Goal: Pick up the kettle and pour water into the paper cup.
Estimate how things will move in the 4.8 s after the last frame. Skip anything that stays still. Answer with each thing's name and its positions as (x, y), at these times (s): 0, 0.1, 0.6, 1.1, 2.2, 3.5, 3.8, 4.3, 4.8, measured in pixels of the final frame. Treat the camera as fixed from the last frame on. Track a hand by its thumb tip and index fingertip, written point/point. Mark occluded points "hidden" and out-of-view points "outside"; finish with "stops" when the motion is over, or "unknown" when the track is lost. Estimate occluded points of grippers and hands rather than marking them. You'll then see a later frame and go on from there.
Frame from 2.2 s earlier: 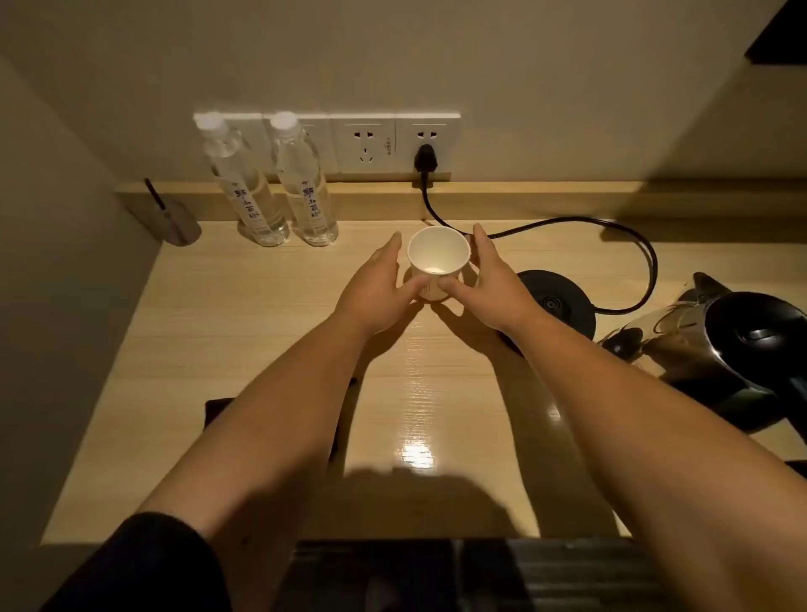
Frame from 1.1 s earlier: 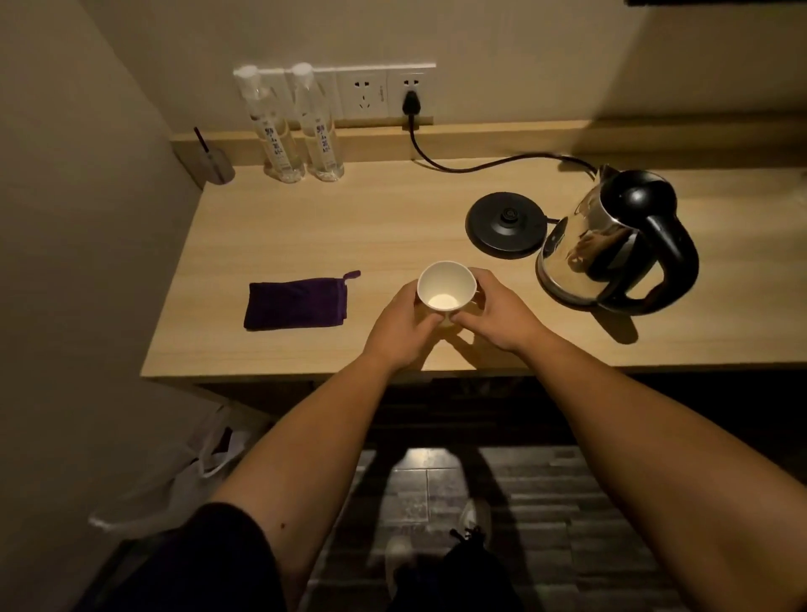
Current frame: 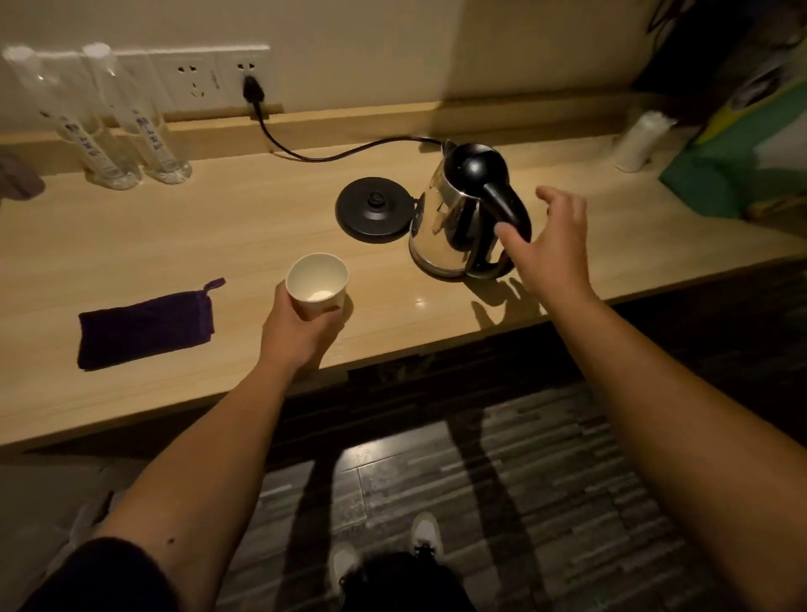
steel electric kettle with black handle: (463, 212) (460, 212) (449, 220) (419, 266) (422, 245) (426, 238) (425, 236) (418, 247) (467, 222)
right hand: (501, 223)/(534, 189) (485, 232)/(516, 205) (486, 224)/(499, 209) (419, 244)/(423, 216) (346, 221)/(359, 195) (340, 215)/(353, 190) (338, 214)/(350, 186) (367, 215)/(378, 192) (508, 207)/(512, 197)

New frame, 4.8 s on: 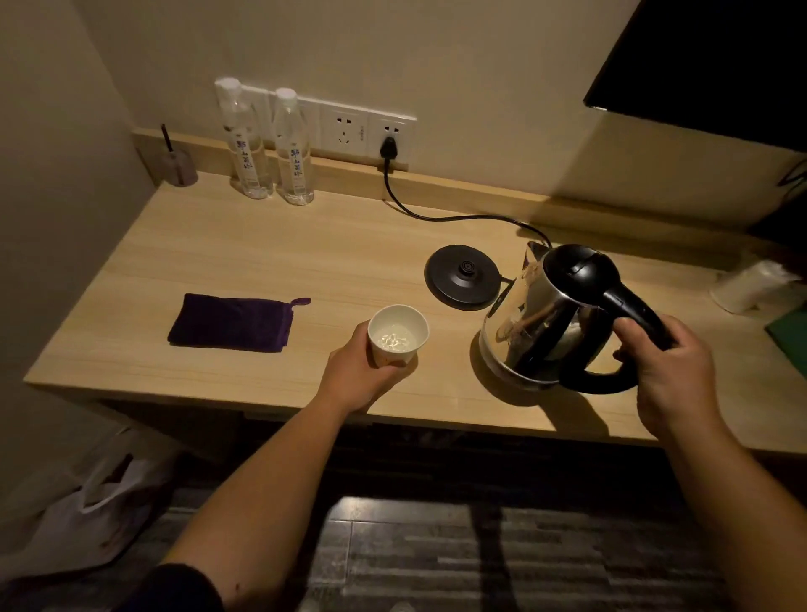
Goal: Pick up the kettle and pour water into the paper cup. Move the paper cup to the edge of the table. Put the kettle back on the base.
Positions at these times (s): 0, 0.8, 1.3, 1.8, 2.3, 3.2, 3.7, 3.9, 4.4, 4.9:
white paper cup: (397, 336) (395, 336) (396, 333) (377, 250) (373, 201) stops
left hand: (408, 364)/(379, 319) (403, 367)/(376, 320) (395, 360)/(378, 313) (371, 269)/(364, 236) (368, 222)/(363, 191) (368, 253)/(352, 230) (405, 349)/(389, 314) stops
right hand: (618, 321)/(622, 311) (621, 333)/(656, 315) (415, 371)/(434, 325) (382, 272)/(390, 239) (375, 219)/(385, 188) (401, 237)/(415, 204) (469, 311)/(472, 276) (504, 325)/(505, 286) (607, 350)/(649, 311) (596, 320)/(621, 309)

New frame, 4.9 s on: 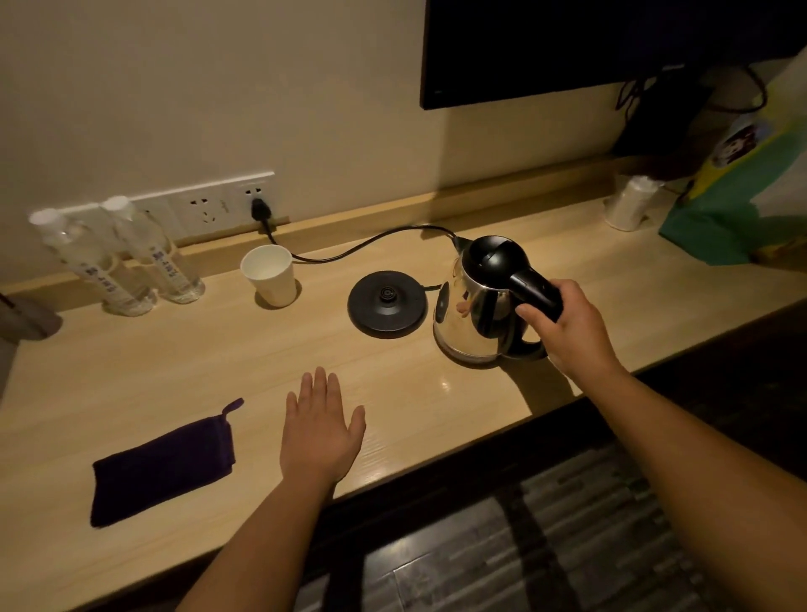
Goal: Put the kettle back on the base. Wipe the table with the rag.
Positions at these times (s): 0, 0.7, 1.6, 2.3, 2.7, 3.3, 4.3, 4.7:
steel electric kettle with black handle: (485, 300) (401, 265) (392, 268) (393, 267) (391, 266) (390, 289) stops
purple rag: (164, 469) (164, 469) (164, 469) (164, 469) (164, 469) (164, 469) (164, 469) (189, 491)
left hand: (358, 402)/(328, 371) (358, 403)/(329, 370) (357, 403)/(329, 370) (358, 403)/(328, 370) (358, 405)/(329, 373) (303, 454)/(254, 425) outside outside
right hand: (521, 308)/(538, 286) (430, 260)/(444, 239) (418, 260)/(430, 238) (418, 262)/(431, 229) (416, 270)/(439, 219) (359, 429)/(362, 369) (112, 527)/(110, 465) (155, 583)/(149, 506)

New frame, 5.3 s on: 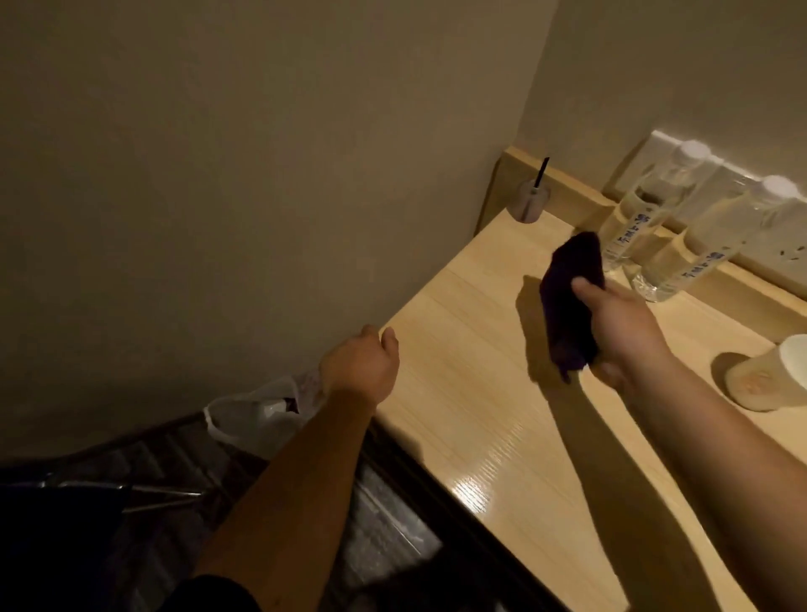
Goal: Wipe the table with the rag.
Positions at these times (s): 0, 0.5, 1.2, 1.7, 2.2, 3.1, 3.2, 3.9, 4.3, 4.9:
purple rag: (571, 303) (493, 272) (558, 426) (563, 275) (539, 551) (626, 352) (624, 414) outside (722, 425) outside
left hand: (387, 326)/(369, 338) (387, 327)/(370, 336) (388, 325)/(372, 335) (387, 328)/(368, 337) (388, 329)/(367, 332) (387, 327)/(368, 334) (388, 328)/(369, 334) (445, 375)/(418, 334) stops
right hand: (573, 281)/(563, 280) (473, 289)/(474, 259) (590, 408)/(558, 395) (545, 289)/(548, 260) (512, 591)/(503, 536) (607, 370)/(606, 336) (605, 440)/(600, 399) outside (702, 438)/(705, 401) outside

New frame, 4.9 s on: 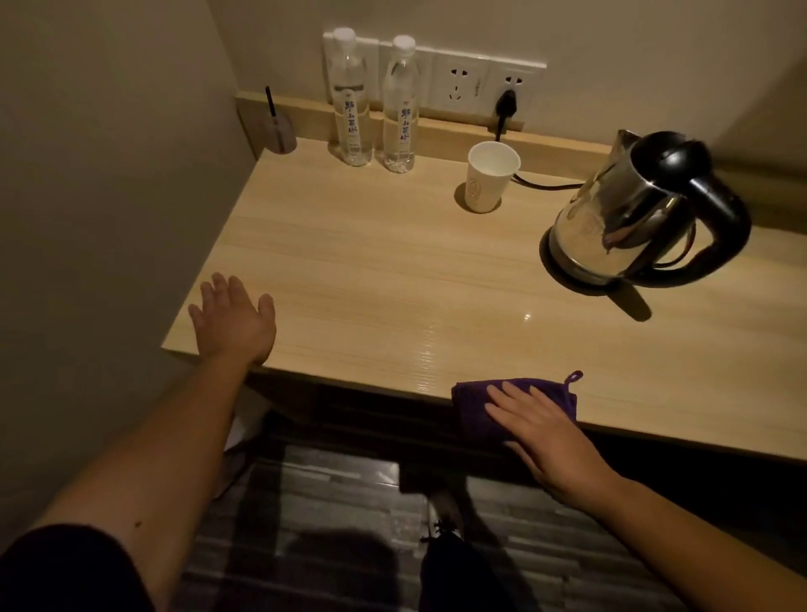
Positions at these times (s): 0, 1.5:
purple rag: (511, 409) (338, 282)
left hand: (262, 297)/(226, 280) (289, 298)/(313, 274)
right hand: (502, 447)/(482, 407) (370, 300)/(376, 295)

